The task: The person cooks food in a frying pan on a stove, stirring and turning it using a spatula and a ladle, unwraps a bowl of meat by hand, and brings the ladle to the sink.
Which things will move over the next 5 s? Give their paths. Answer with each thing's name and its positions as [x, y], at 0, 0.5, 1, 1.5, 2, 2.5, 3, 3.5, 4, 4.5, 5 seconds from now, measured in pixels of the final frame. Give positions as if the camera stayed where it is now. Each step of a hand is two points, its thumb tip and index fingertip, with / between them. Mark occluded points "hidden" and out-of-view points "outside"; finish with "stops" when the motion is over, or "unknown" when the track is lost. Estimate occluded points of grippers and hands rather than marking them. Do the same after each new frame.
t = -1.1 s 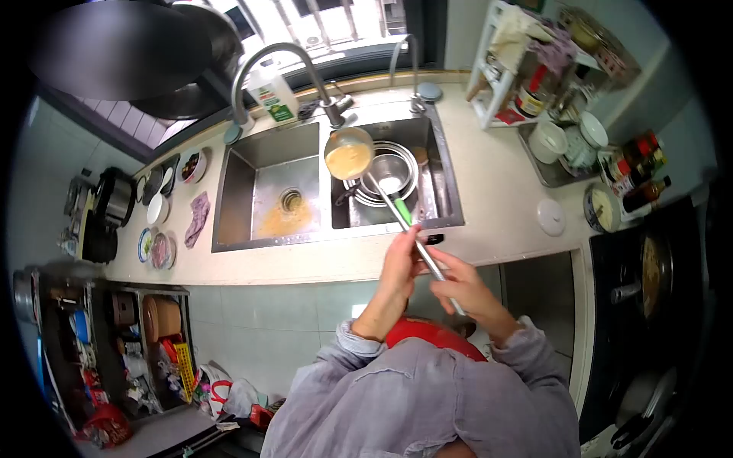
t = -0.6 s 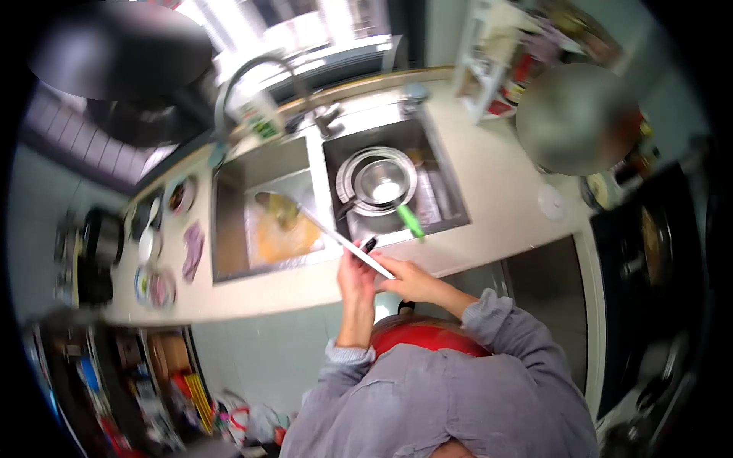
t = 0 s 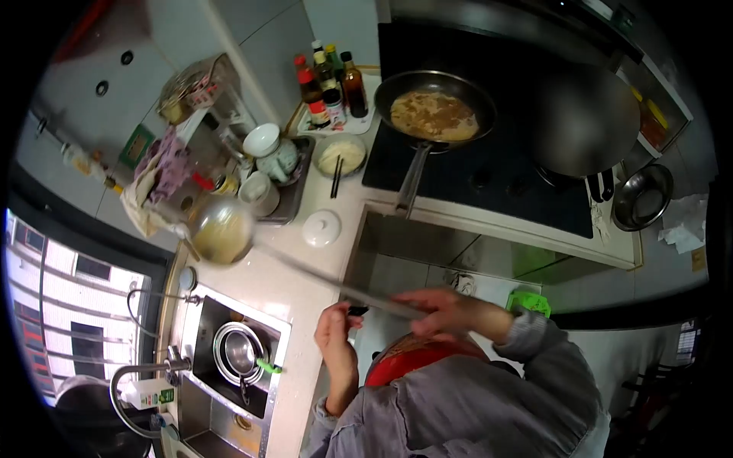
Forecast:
long-handled steel ladle: [292, 264] [520, 116] [527, 107] [529, 108] [527, 114] [517, 119] [500, 119] [480, 112] [474, 107] [469, 111] [477, 120]
small black device: [357, 310] [484, 206] [527, 165] [558, 131] hidden hidden hidden hidden hidden hidden hidden
left hand: [336, 312]/[348, 307] [478, 201]/[479, 200] [498, 168]/[498, 169] [544, 121]/[549, 129] [544, 121]/[551, 125] [536, 123]/[543, 131] [520, 124]/[526, 132] [502, 120]/[509, 126] [493, 118]/[501, 122] [489, 121]/[497, 124] [498, 131]/[507, 137]
right hand: [421, 327]/[393, 301] [573, 186]/[563, 158] [587, 146]/[573, 126] [595, 138]/[577, 122] [592, 139]/[573, 126] [584, 142]/[566, 131] [570, 140]/[551, 132] [548, 133]/[530, 128] [531, 133]/[516, 125] [528, 135]/[511, 127] [541, 145]/[524, 138]

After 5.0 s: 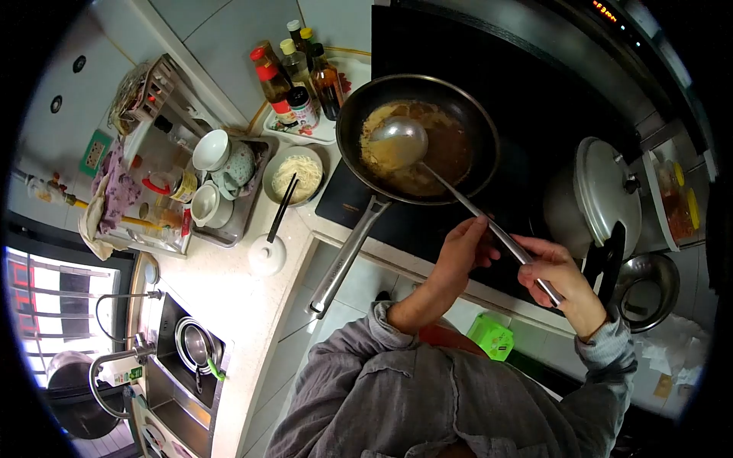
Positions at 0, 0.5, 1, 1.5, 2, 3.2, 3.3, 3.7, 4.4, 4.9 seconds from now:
long-handled steel ladle: [455, 192] [473, 217] [280, 362] [193, 427] [190, 436] [477, 208] [480, 212] [480, 214] [469, 220] [471, 187]
small black device: hidden hidden hidden [221, 420] [212, 423] [410, 283] [424, 279] hidden hidden [390, 279]
left hand: [481, 217]/[492, 222] [489, 261]/[500, 254] [346, 389]/[377, 360] [214, 426]/[217, 418] [204, 432]/[210, 424] [399, 277]/[401, 272] [414, 272]/[416, 267] [443, 264]/[447, 261] [434, 261]/[438, 259] [379, 275]/[382, 269]
right hand: [527, 270]/[513, 240] [547, 301]/[529, 263] [412, 444]/[384, 400] [235, 449]/[220, 433] [217, 449]/[209, 442] [513, 310]/[517, 266] [518, 315]/[520, 269] [523, 315]/[523, 270] [533, 303]/[520, 262] [529, 276]/[517, 235]

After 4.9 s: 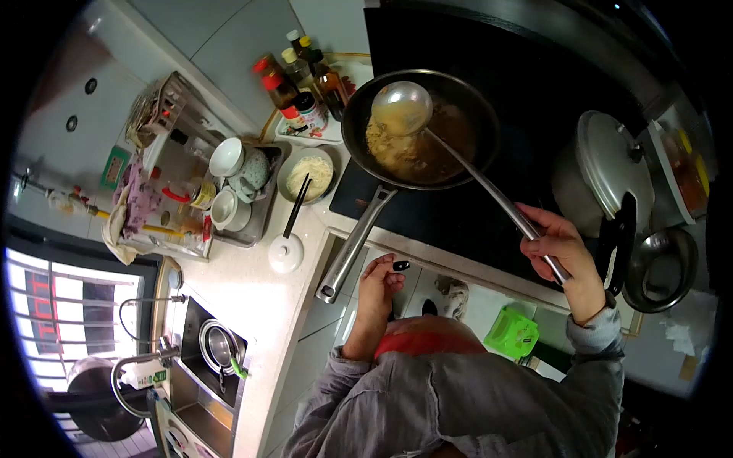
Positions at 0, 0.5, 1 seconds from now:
long-handled steel ladle: [465, 164] [306, 284] [204, 412]
small black device: [401, 266] [389, 349] [232, 409]
left hand: [390, 262]/[393, 257] [366, 349]/[380, 337] [225, 421]/[233, 408]
right hand: [532, 246]/[517, 207] [415, 374]/[393, 317] [252, 426]/[233, 413]

